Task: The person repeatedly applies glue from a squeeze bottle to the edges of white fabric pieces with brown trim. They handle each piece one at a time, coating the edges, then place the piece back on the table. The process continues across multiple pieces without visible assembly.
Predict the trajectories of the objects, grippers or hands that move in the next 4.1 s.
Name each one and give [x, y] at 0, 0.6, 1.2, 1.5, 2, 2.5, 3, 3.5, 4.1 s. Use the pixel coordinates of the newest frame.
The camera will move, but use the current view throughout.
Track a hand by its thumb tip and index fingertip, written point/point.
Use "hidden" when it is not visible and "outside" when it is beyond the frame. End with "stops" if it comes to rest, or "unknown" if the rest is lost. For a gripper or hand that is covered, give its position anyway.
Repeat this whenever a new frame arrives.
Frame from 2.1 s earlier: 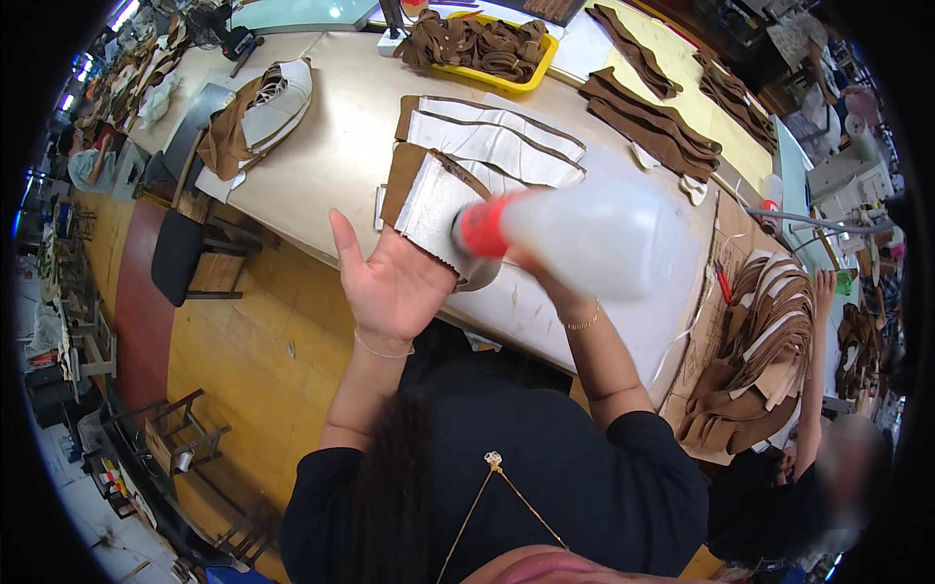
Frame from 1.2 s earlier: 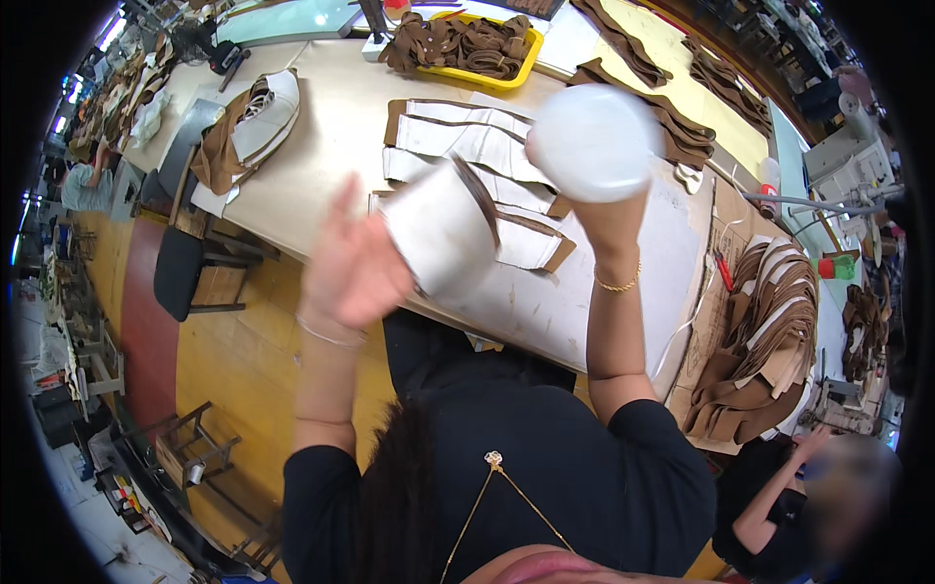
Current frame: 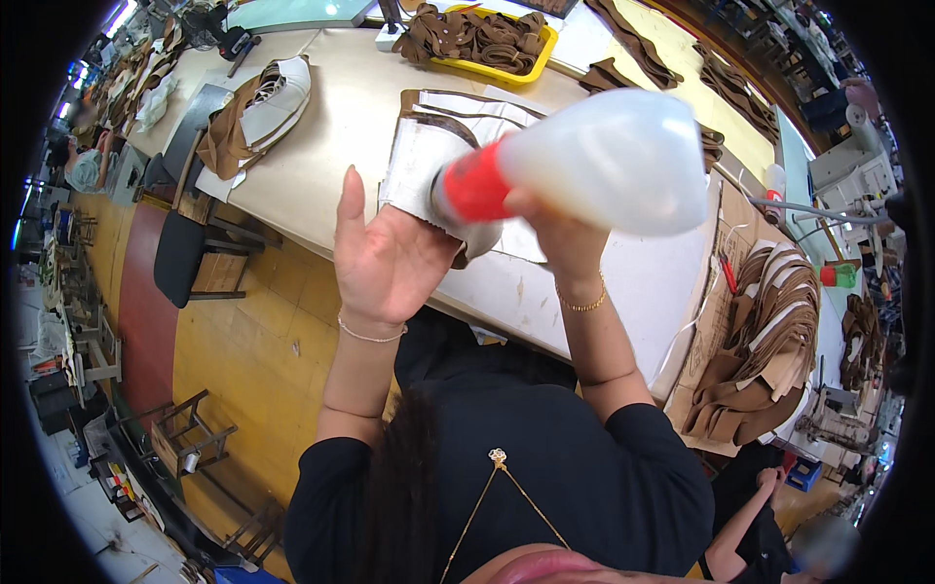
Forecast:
translucent glue bottle with red neck: [577, 165] [675, 177] [589, 152] [618, 129] [598, 103] [571, 152] [591, 110] [544, 182] [485, 104]
white fabric piece with brown trim: [431, 182] [384, 142] [408, 191] [407, 211] [356, 206] [404, 231] [421, 233] [402, 192] [424, 220]
left hand: [342, 170]/[452, 146] [244, 134]/[371, 98] [310, 245]/[390, 176] [292, 246]/[378, 184] [225, 243]/[305, 169] [316, 241]/[386, 192] [425, 312]/[420, 210] [329, 256]/[430, 187] [412, 285]/[457, 202]
right hand: [480, 202]/[510, 158] [598, 175]/[627, 130] [500, 166]/[514, 122] [536, 138]/[554, 105] [509, 131]/[536, 91] [478, 170]/[501, 124] [501, 155]/[526, 103] [463, 208]/[475, 165] [441, 203]/[437, 137]

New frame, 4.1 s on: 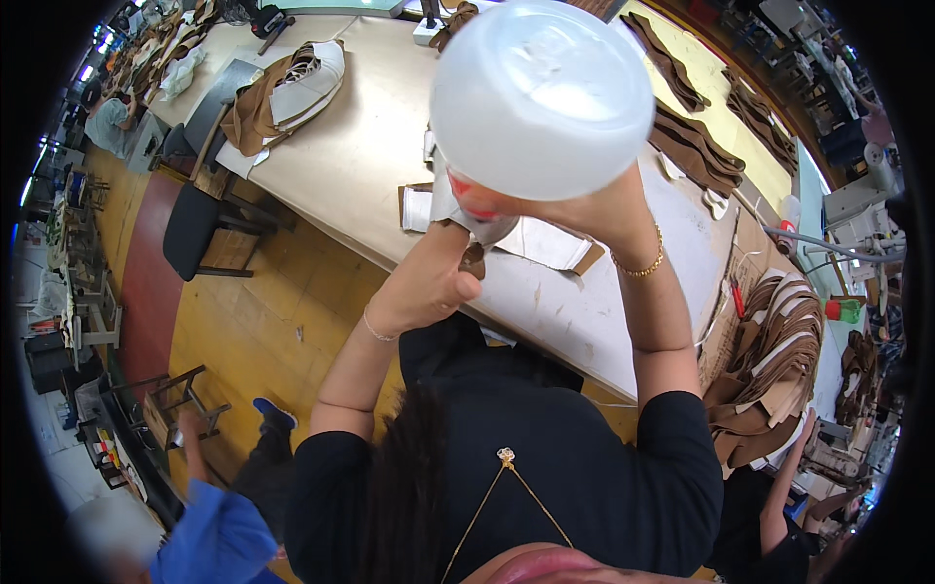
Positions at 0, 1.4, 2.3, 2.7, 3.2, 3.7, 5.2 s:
translucent glue bottle with red neck: [538, 109] [614, 221] [647, 162] [628, 172] [687, 211] [647, 186] [639, 177]
white fabric piece with brown trim: [460, 216] [463, 181] [472, 210] [447, 219] [426, 228] [447, 238] [488, 228]
left hand: [449, 278]/[490, 202] [342, 220]/[496, 172] [324, 208]/[461, 169] [286, 198]/[423, 148] [299, 265]/[411, 192] [319, 244]/[434, 200] [338, 212]/[508, 187]
right hand: [484, 200]/[486, 136] [529, 215]/[552, 165] [562, 179]/[592, 149] [580, 180]/[600, 151] [647, 233]/[659, 173] [575, 206]/[598, 178] [560, 225]/[570, 166]

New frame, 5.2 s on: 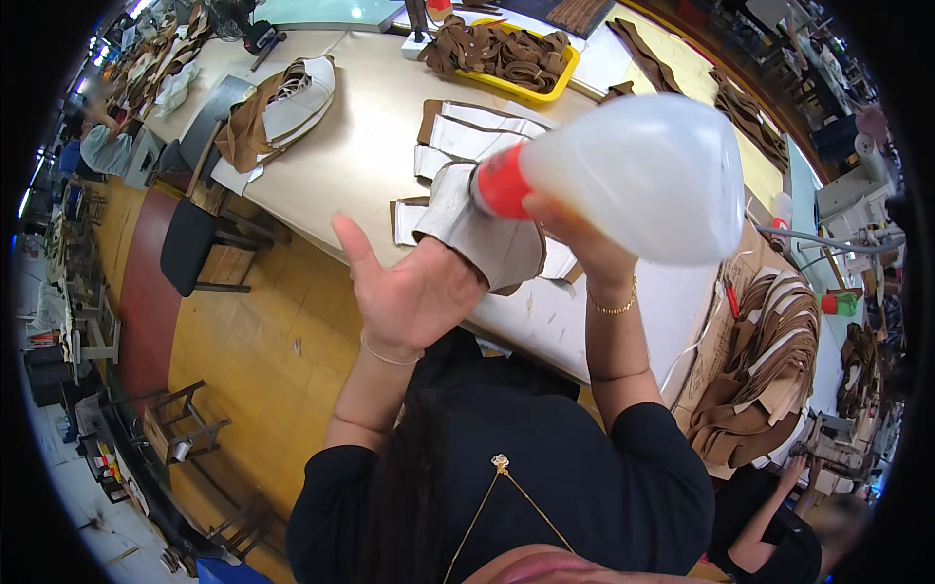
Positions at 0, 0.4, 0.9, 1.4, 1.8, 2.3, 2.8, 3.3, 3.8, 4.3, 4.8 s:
translucent glue bottle with red neck: [621, 178] [587, 239] [615, 229] [628, 175] [657, 190] [624, 159] [673, 157] [628, 162] [601, 180] [595, 219] [625, 220]
white fabric piece with brown trim: [475, 234] [442, 186] [457, 195] [476, 206] [462, 214] [449, 233] [414, 165] [439, 212] [450, 212] [438, 186] [451, 186]
left hand: [329, 220]/[494, 193] [339, 221]/[488, 186] [336, 212]/[497, 178] [327, 220]/[469, 176] [318, 240]/[444, 183] [313, 240]/[436, 188] [247, 196]/[386, 131] [309, 260]/[422, 185] [345, 255]/[473, 179] [307, 215]/[463, 154] [436, 279]/[495, 204]
right hand: [544, 228]/[554, 170] [526, 203]/[535, 171] [509, 228]/[518, 179] [555, 195]/[556, 167] [549, 205]/[561, 168] [566, 183]/[589, 154] [631, 156]/[646, 137] [549, 191]/[564, 149] [518, 210]/[537, 159] [501, 218]/[522, 168] [523, 213]/[544, 165]

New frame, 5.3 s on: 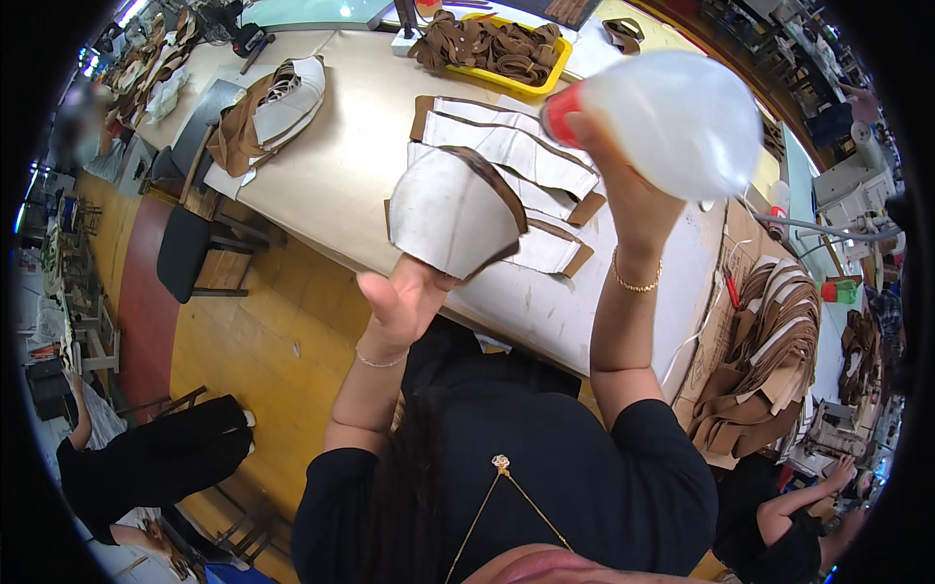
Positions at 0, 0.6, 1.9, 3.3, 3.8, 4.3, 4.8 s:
translucent glue bottle with red neck: [660, 124] [635, 155] [649, 137] [569, 157] [540, 189] [547, 146] [573, 283]
white fabric piece with brown trim: [453, 212] [456, 219] [414, 244] [413, 239] [392, 214] [427, 228] [411, 204]
left hand: [368, 284]/[466, 203] [313, 227]/[441, 179] [351, 206]/[416, 175] [313, 251]/[414, 195] [309, 226]/[435, 176] [297, 231]/[448, 181] [284, 243]/[422, 169]
right hand: [564, 144]/[601, 101] [561, 166]/[586, 134] [603, 152]/[640, 110] [511, 165]/[545, 129] [463, 225]/[485, 170] [474, 215]/[484, 166] [486, 273]/[496, 209]

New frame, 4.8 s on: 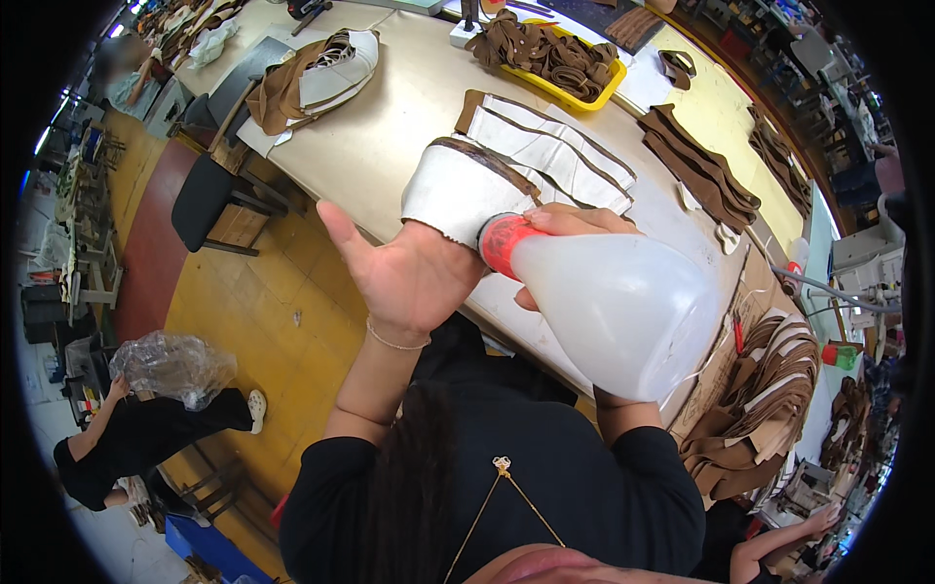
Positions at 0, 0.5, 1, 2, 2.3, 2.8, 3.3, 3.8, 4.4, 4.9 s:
translucent glue bottle with red neck: [606, 299] [660, 220] [654, 240] [649, 188] [700, 224] [710, 197] [726, 223] [641, 257] [688, 261] [685, 249]
white fabric piece with brown trim: [460, 193] [469, 215] [476, 224] [484, 234] [443, 218] [539, 203] [533, 183] [522, 252] stops
white fabric piece with brown trim: hidden hidden hidden hidden hidden hidden hidden hidden [324, 72] [266, 43]
left hand: [323, 207]/[476, 161] [333, 214]/[473, 175] [348, 213]/[486, 185] [345, 241]/[477, 203] [274, 277]/[423, 183] [456, 280]/[479, 199] [458, 213]/[433, 163] [465, 241]/[458, 210] [365, 62]/[352, 60] [227, 22]/[242, 27]
right hand: [523, 274]/[545, 214] [584, 224]/[605, 188] [575, 221]/[604, 184] [580, 191]/[614, 162] [708, 245]/[647, 205] [756, 206]/[662, 183] [734, 233]/[699, 214] [640, 257]/[629, 262] [695, 264]/[663, 249] [697, 246]/[664, 236]

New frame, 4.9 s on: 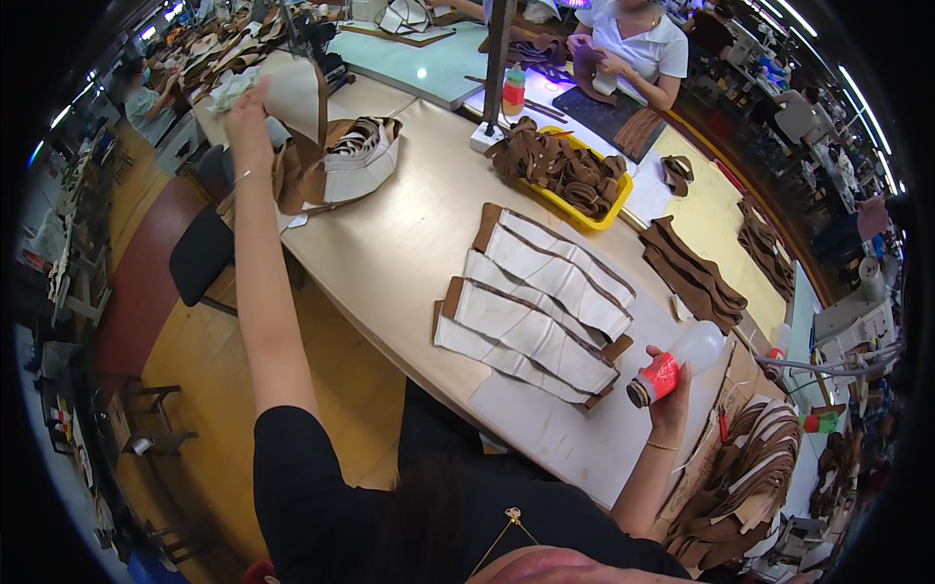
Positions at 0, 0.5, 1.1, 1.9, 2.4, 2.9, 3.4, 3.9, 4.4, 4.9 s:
translucent glue bottle with red neck: [678, 362] [671, 366] [665, 346] [665, 365] [632, 347] [617, 415] [649, 372] [660, 335] [633, 400] [665, 337]
white fabric piece with brown trim: [292, 124] [338, 235] [480, 332] [508, 370] [522, 365] [502, 353] [511, 368] [501, 359] [476, 360] [495, 371]
left hand: [256, 91]/[269, 99] [269, 221]/[318, 196] [469, 300]/[489, 289] [487, 341]/[519, 329] [446, 338]/[541, 330] [416, 334]/[517, 319] [428, 342]/[517, 327] [416, 299]/[507, 307] [393, 318]/[479, 304] [419, 337]/[500, 323]
right hand: [689, 360]/[659, 351] [683, 366]/[648, 358] [635, 360]/[658, 312] [601, 358]/[624, 336] [548, 373]/[576, 326] [551, 406]/[561, 372] [577, 370]/[596, 333] [604, 336]/[629, 313] [565, 387]/[595, 342] [591, 337]/[613, 314]

